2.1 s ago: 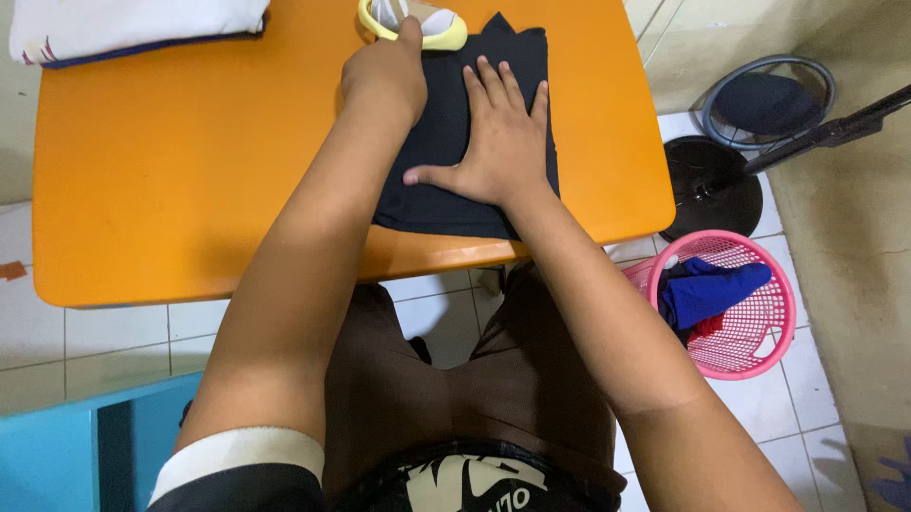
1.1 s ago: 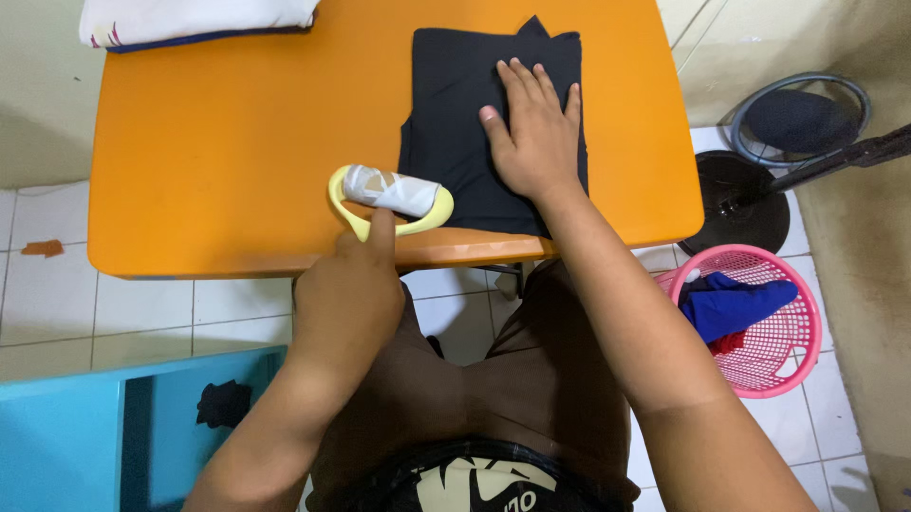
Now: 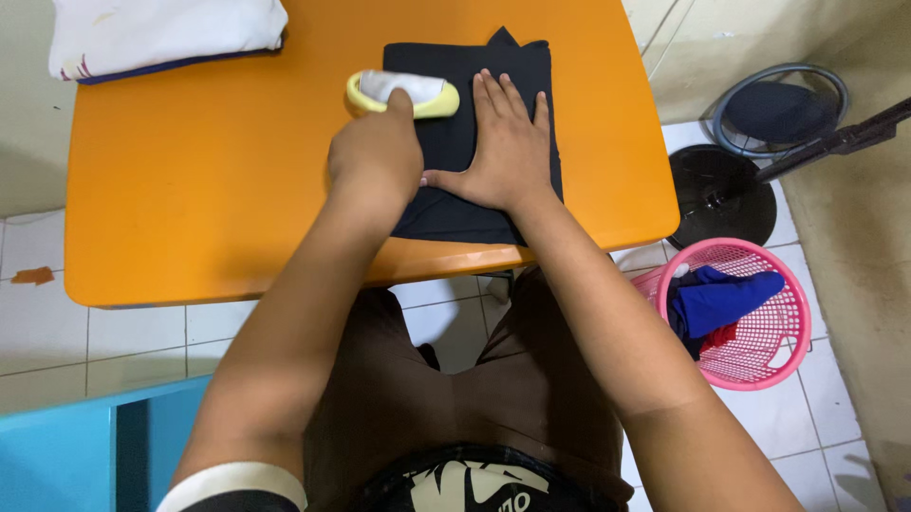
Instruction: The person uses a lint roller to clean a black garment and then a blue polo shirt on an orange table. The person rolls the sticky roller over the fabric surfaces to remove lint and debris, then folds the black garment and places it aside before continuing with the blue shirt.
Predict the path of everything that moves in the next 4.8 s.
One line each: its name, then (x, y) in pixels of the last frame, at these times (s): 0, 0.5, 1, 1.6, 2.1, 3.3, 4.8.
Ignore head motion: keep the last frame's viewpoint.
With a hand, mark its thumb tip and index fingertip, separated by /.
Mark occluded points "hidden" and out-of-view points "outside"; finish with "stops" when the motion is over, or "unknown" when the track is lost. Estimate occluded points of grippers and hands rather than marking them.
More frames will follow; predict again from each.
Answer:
yellow lint roller: (403, 97) (422, 33) (404, 28) (399, 62) (403, 40) (478, 112) (486, 59)
left hand: (408, 164)/(390, 118) (426, 76)/(415, 30) (405, 80)/(394, 40) (404, 106)/(394, 76) (400, 98)/(395, 51) (469, 154)/(467, 129) (473, 106)/(478, 62)
right hand: (425, 184)/(486, 73) (420, 184)/(491, 72) (417, 182)/(484, 79) (422, 232)/(449, 109) (429, 227)/(431, 149) (411, 258)/(433, 234) (513, 232)/(529, 172)

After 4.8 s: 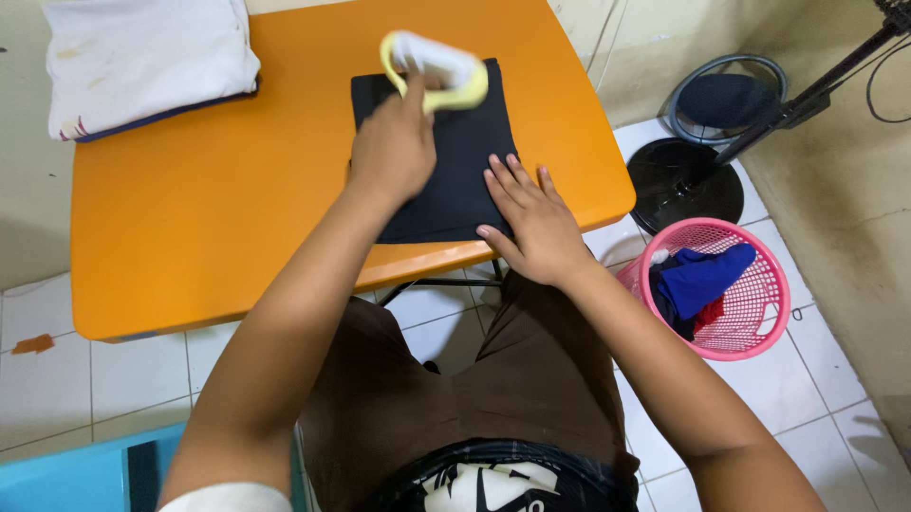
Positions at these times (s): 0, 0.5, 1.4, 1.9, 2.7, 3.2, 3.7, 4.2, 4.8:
yellow lint roller: (433, 75) (400, 191) (447, 231) (484, 187) (383, 167) (384, 213) (406, 172) (437, 92) (430, 119)
left hand: (427, 119)/(426, 79) (390, 239)/(393, 198) (438, 288)/(448, 250) (471, 241)/(474, 211) (382, 220)/(381, 183) (381, 266)/(380, 240) (397, 221)/(395, 195) (429, 129)/(424, 100) (424, 171)/(411, 121)
right hand: (481, 231)/(487, 173) (514, 154)/(504, 137) (497, 117)/(480, 99) (500, 114)/(488, 94) (477, 135)/(488, 98) (479, 134)/(490, 97) (495, 119)/(487, 100) (489, 125)/(491, 99) (492, 118)/(491, 96)

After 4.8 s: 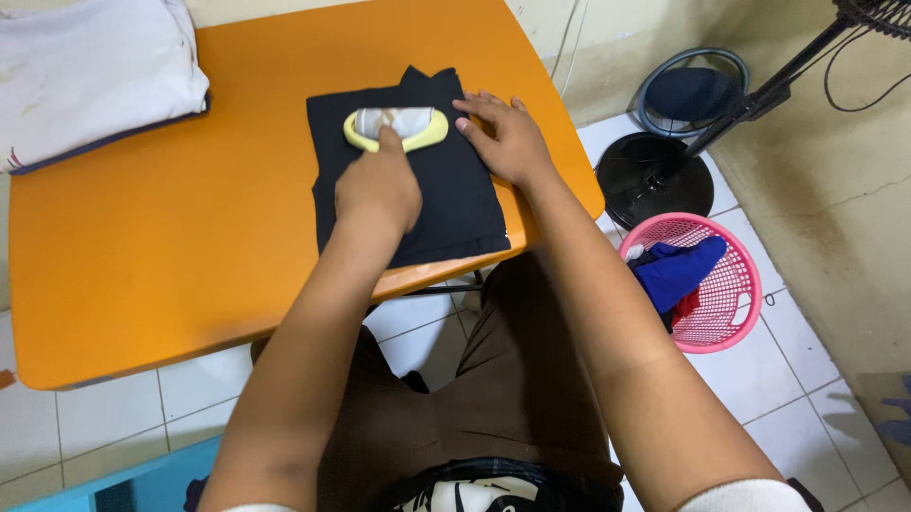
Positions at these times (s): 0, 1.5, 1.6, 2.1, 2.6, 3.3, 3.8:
yellow lint roller: (396, 131) (393, 68) (388, 68) (397, 109) (411, 79) (419, 71) (393, 129)
left hand: (393, 183)/(376, 133) (382, 106)/(374, 59) (379, 115)/(371, 67) (388, 150)/(383, 113) (400, 118)/(396, 85) (409, 112)/(408, 75) (384, 164)/(377, 134)
right hand: (459, 126)/(457, 104) (440, 173)/(457, 102) stops

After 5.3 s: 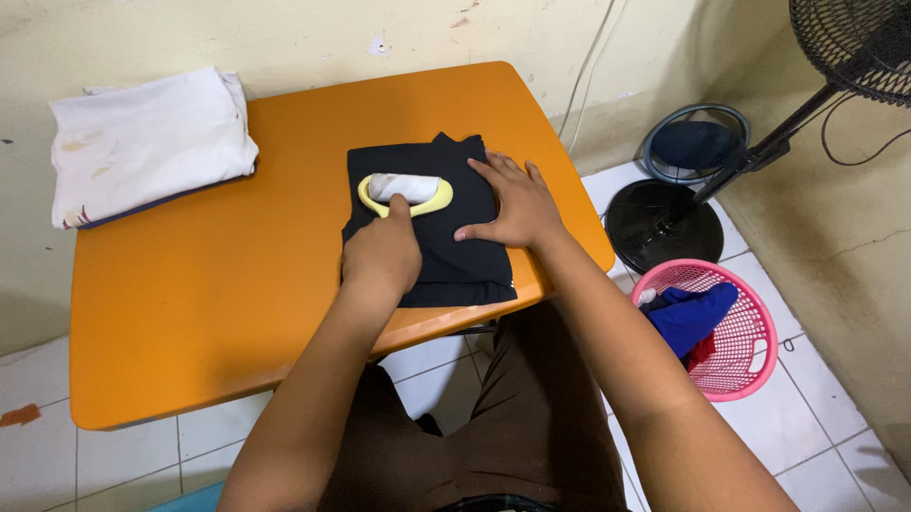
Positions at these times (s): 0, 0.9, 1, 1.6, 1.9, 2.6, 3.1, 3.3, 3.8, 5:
yellow lint roller: (404, 196) (415, 283) (444, 262) (394, 265) (280, 206) (282, 189) (286, 202) stops
folded black garment: (427, 223) (427, 223) (427, 223) (427, 223) (427, 223) (427, 223) (446, 216) (473, 208) stops
left hand: (396, 241)/(393, 214) (402, 344)/(404, 312) (432, 321)/(429, 286) (386, 315)/(384, 288) (295, 230)/(272, 210) (346, 219)/(329, 208) (406, 190)/(370, 188) (413, 199)/(386, 203) (412, 195)/(390, 193) (428, 205)/(416, 169)
right hand: (457, 248)/(473, 161) (458, 184)/(451, 157) (458, 191)/(442, 178) (451, 195)/(439, 177) (447, 196)/(450, 168) (453, 182)/(493, 164) (483, 173)/(511, 178) (510, 153)/(532, 165) (501, 164)/(513, 191) (494, 166)/(502, 147)

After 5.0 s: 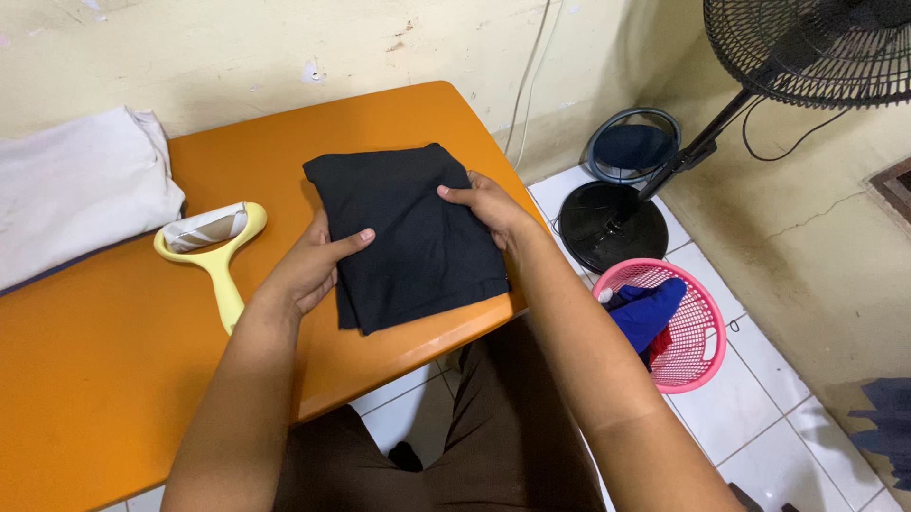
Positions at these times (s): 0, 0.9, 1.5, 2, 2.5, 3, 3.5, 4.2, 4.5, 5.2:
folded black garment: (410, 235) (392, 231) (373, 281) (388, 271) (394, 279) (379, 264) (372, 246) (322, 135) (304, 155) (273, 147)
left hand: (367, 233)/(354, 196) (348, 216)/(318, 191) (327, 249)/(344, 207) (349, 233)/(359, 182) (302, 307)/(251, 306) (340, 286)/(296, 273) (321, 249)/(283, 225) (255, 140)/(224, 115) (230, 158)/(200, 133) (294, 192)/(279, 156)
right hand: (434, 186)/(443, 164) (428, 193)/(430, 194) (440, 243)/(467, 263) (416, 223)/(430, 216) (450, 201)/(468, 204) (425, 233)/(449, 231) (424, 211)/(423, 205) (384, 100)/(386, 115) (354, 119)/(362, 126) (323, 175)/(317, 135)

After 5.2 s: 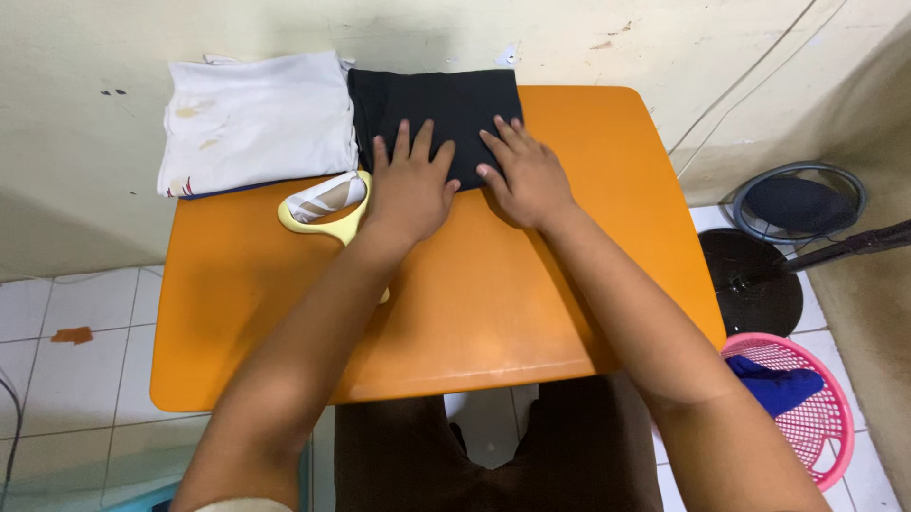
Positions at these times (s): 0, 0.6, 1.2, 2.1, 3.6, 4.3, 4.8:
left hand: (450, 182)/(447, 143) (395, 180)/(400, 170) (371, 186)/(384, 169) (450, 193)/(419, 148) (616, 272)/(611, 259) (786, 357)/(788, 353) (775, 369)/(787, 360)
right hand: (479, 171)/(485, 130) (487, 177)/(491, 146) (505, 181)/(506, 166) (486, 172)/(525, 129) (813, 369)/(844, 341) (817, 420)/(828, 406) (802, 407)/(812, 393)

